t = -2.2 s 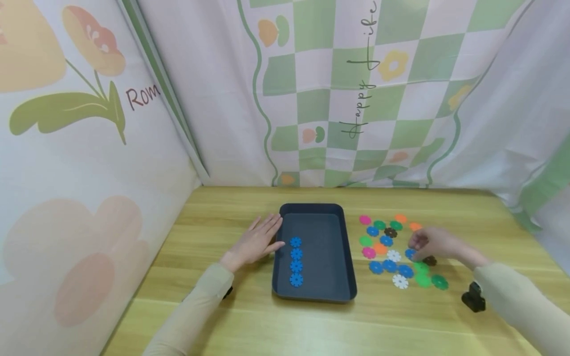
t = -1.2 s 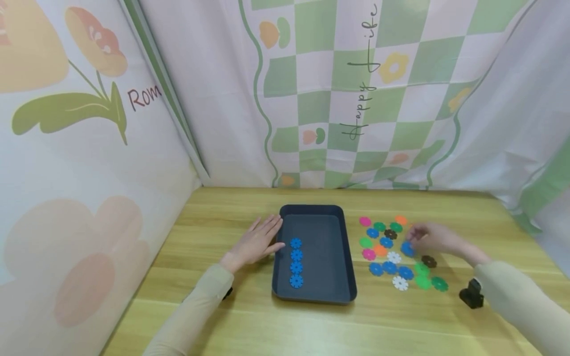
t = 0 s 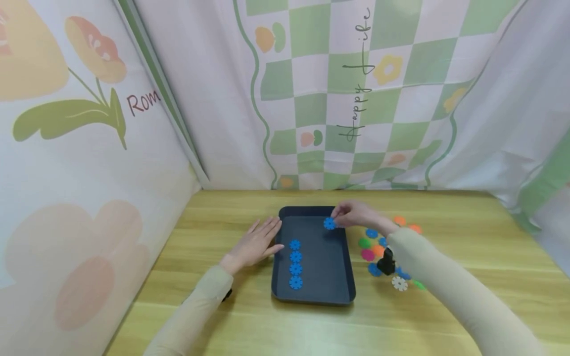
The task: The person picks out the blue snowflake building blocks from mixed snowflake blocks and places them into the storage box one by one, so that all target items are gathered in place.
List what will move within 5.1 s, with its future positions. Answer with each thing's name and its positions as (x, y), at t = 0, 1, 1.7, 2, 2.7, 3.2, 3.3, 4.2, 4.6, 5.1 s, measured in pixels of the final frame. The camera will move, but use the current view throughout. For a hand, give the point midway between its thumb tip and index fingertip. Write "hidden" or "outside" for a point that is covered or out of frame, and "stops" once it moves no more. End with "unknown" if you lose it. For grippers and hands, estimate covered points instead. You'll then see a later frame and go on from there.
blue snowflake block: (330, 223) (298, 232) stops
right hand: (345, 221) (313, 229) (310, 230) (310, 231) (319, 228) (347, 226) (355, 226) (401, 241) stops

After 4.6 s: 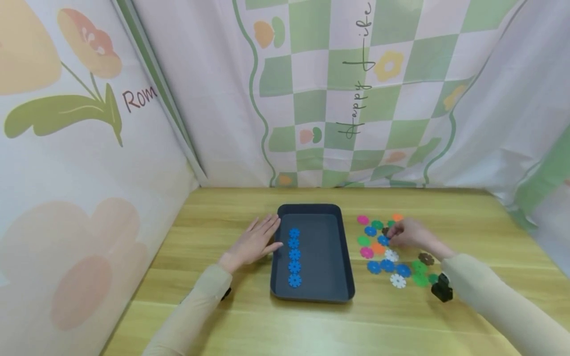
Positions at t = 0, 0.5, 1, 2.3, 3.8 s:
blue snowflake block: (384, 239) (383, 240) (384, 240) (378, 237) (323, 259)
right hand: (401, 242) (398, 243) (399, 243) (392, 235) (338, 254)

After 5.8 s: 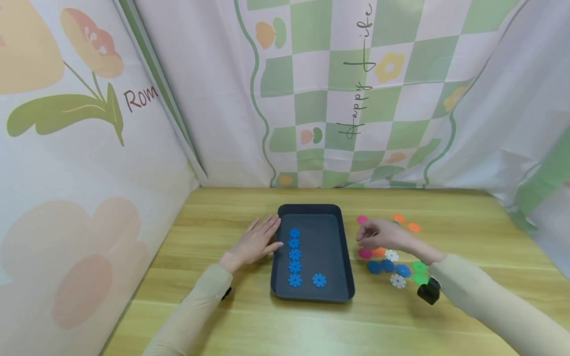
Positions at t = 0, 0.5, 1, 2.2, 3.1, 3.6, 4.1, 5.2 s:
blue snowflake block: (403, 270) (403, 270) (402, 269) (399, 264) (346, 249) (324, 258) (317, 263) (319, 267)
right hand: (370, 244) (404, 256) (417, 268) (413, 262) (362, 245) (339, 253) (332, 257) (333, 261)

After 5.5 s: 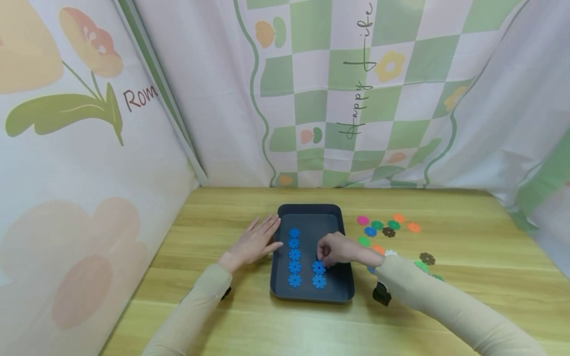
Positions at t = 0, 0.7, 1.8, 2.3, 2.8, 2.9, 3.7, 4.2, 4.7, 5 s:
blue snowflake block: (386, 266) (386, 266) (386, 265) (387, 266) (389, 266) (388, 265) (351, 243) (326, 246) (318, 252) (317, 254)
right hand: (334, 261) (357, 244) (399, 268) (399, 269) (402, 265) (401, 263) (365, 239) (341, 241) (333, 246) (332, 249)

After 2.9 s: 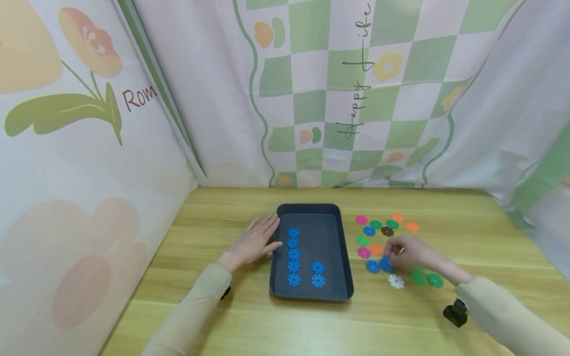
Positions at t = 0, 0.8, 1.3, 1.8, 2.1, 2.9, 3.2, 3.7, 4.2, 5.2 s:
blue snowflake block: (387, 264) (349, 242) (325, 245) (317, 251) (316, 253) stops
right hand: (399, 262) (364, 238) (340, 240) (332, 245) (331, 248) (332, 248) (337, 239) (371, 245) (387, 264) (389, 259)

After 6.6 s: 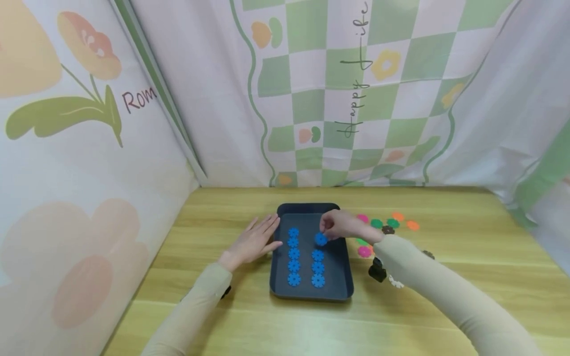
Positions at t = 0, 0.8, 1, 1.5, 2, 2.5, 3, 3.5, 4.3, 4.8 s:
blue snowflake block: (370, 229) (370, 229) (370, 229) (370, 229) (370, 229) (370, 229) (370, 229) (368, 230) (370, 230) (361, 220)
right hand: (336, 233) (332, 237) (332, 236) (332, 236) (332, 234) (357, 216) (381, 225) (382, 230) (385, 231) (377, 218)

